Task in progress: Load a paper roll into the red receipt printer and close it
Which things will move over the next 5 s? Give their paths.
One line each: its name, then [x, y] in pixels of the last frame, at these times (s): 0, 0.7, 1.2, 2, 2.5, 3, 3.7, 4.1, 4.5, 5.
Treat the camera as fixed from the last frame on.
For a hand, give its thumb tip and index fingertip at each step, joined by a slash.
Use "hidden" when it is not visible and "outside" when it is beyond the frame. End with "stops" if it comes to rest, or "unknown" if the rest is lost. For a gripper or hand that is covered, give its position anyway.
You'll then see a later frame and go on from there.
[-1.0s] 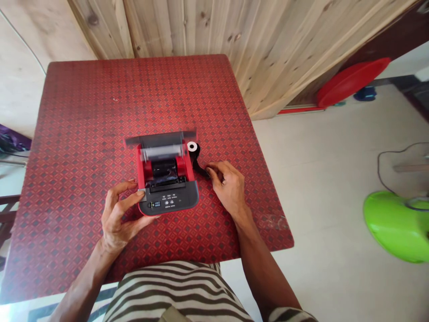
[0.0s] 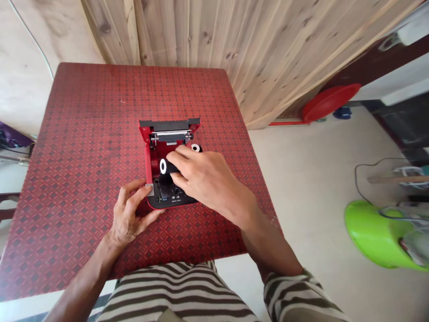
black paper roll with white ends: [170, 166] [204, 188] stops
black paper roll with white ends: [196, 148] [196, 148] [196, 148] [167, 166] [166, 165] [171, 166] hidden hidden hidden hidden
left hand: [161, 206]/[149, 187] [166, 204]/[158, 178] [167, 203]/[159, 177] [168, 206]/[150, 175] [168, 206]/[150, 174] [150, 180]/[124, 123] [171, 208]/[169, 174] [171, 205]/[169, 176] [159, 206]/[154, 188] [160, 206]/[149, 188]
right hand: [175, 168]/[169, 165] [204, 191]/[199, 183] [210, 156]/[203, 147] [173, 167]/[170, 169] [174, 163]/[165, 166] [179, 178]/[174, 183] [184, 189]/[173, 182] [204, 159]/[199, 157] [201, 161]/[196, 160] [201, 161]/[196, 160]

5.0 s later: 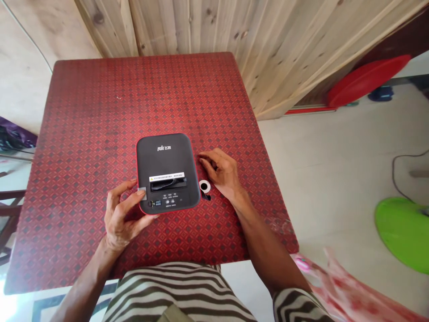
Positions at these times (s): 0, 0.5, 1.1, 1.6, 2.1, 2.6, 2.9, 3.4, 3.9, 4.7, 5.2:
black paper roll with white ends: [204, 188] [204, 188] [204, 188] [204, 188] [202, 187] [240, 214] [165, 176] [163, 169] [155, 166] hidden hidden
black paper roll with white ends: hidden [163, 168] [160, 168] [202, 151] stops
left hand: [155, 208]/[141, 192] [155, 207]/[142, 193] [155, 207]/[141, 191] [155, 206]/[141, 190] [157, 207]/[141, 189] [157, 207]/[143, 191] [157, 209]/[142, 192] [156, 210]/[143, 190] [156, 212]/[143, 193] [165, 228]/[155, 174] [167, 208]/[160, 180]
right hand: [201, 159]/[196, 158] [180, 167]/[174, 167] [162, 169]/[158, 165] [197, 156]/[200, 148] [208, 191]/[204, 178] [248, 236]/[225, 205] [174, 177]/[166, 175] [172, 165]/[168, 168] [171, 178]/[143, 179] [177, 197]/[170, 193] [184, 197]/[186, 175]

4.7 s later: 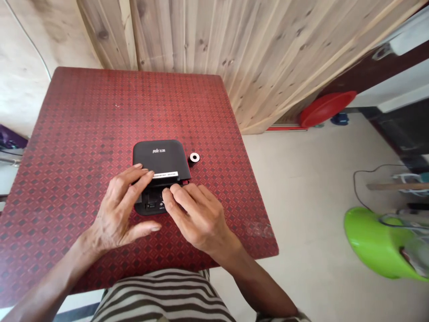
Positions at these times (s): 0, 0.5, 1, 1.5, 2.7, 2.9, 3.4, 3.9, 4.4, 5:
black paper roll with white ends: hidden hidden hidden hidden [155, 170] [154, 169] [193, 192] stops
black paper roll with white ends: [194, 159] [194, 159] [194, 159] [194, 159] [194, 159] [194, 159] [194, 159] [194, 158] [161, 170] [157, 170]
left hand: [159, 228]/[152, 176] [161, 211]/[156, 183] [153, 214]/[136, 187] [147, 212]/[137, 194] [148, 209]/[138, 193] [149, 210]/[138, 194] [156, 210]/[145, 184] [155, 210]/[143, 184] [156, 211]/[133, 179] [156, 211]/[132, 177]
right hand: [171, 199]/[164, 195] [178, 199]/[181, 178] [210, 174]/[209, 170] [210, 174]/[207, 173] [157, 164]/[153, 167] [160, 170]/[156, 168] [195, 197]/[190, 188] [193, 166]/[193, 153] [170, 175]/[162, 172] [161, 167]/[159, 174]

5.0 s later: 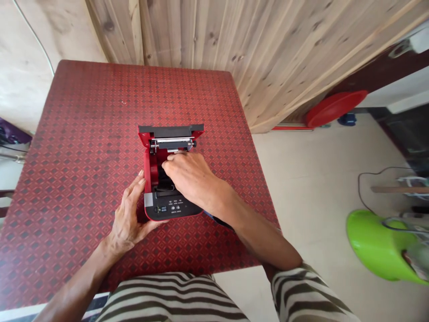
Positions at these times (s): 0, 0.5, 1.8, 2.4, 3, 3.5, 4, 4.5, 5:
black paper roll with white ends: [166, 172] [170, 173] hidden hidden [171, 176] [164, 174] [169, 178] [199, 159] [203, 161]
left hand: [166, 215]/[143, 180] [144, 195]/[114, 132] [162, 215]/[152, 192] [159, 215]/[150, 197] [158, 213]/[150, 199] [161, 215]/[147, 196] [168, 217]/[149, 188] [166, 213]/[152, 187] [167, 213]/[153, 186]
right hand: [171, 168]/[168, 176] [172, 197]/[168, 199] [214, 168]/[211, 167] [214, 168]/[210, 168] [214, 169]/[211, 168] [170, 174]/[167, 174] [174, 178]/[167, 170] [196, 163]/[197, 155] [211, 194]/[205, 184]

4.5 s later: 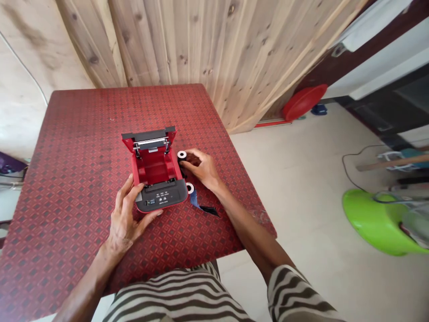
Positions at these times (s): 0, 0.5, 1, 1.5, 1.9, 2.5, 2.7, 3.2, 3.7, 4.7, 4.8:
black paper roll with white ends: [190, 190] [190, 190] [180, 181] [155, 171] [154, 172] [154, 172] [155, 172] hidden hidden hidden hidden
left hand: [159, 209]/[142, 184] [159, 209]/[142, 183] [159, 210]/[141, 183] [160, 209]/[132, 181] [160, 209]/[132, 182] [141, 189]/[116, 145] [142, 157]/[128, 116] [162, 207]/[158, 178] [161, 206]/[145, 176] [150, 212]/[141, 195] [149, 212]/[140, 197]
right hand: [180, 162]/[181, 156] [198, 188]/[192, 179] [185, 184]/[178, 175] [158, 167]/[156, 174] [160, 168]/[156, 174] [159, 183]/[156, 189] [164, 190]/[156, 188] [174, 194]/[167, 182] [199, 182]/[194, 174] [215, 183]/[201, 172] [219, 170]/[204, 166]

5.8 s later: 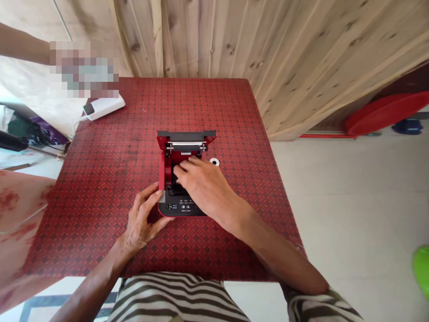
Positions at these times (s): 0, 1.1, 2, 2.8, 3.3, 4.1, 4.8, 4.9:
right hand: [178, 177]/[177, 178] [178, 167]/[172, 166] [178, 168]/[172, 169] [239, 149]/[233, 160] [229, 153]/[223, 163] [227, 154]/[223, 164] [207, 170]/[206, 172] [188, 178]/[183, 175]

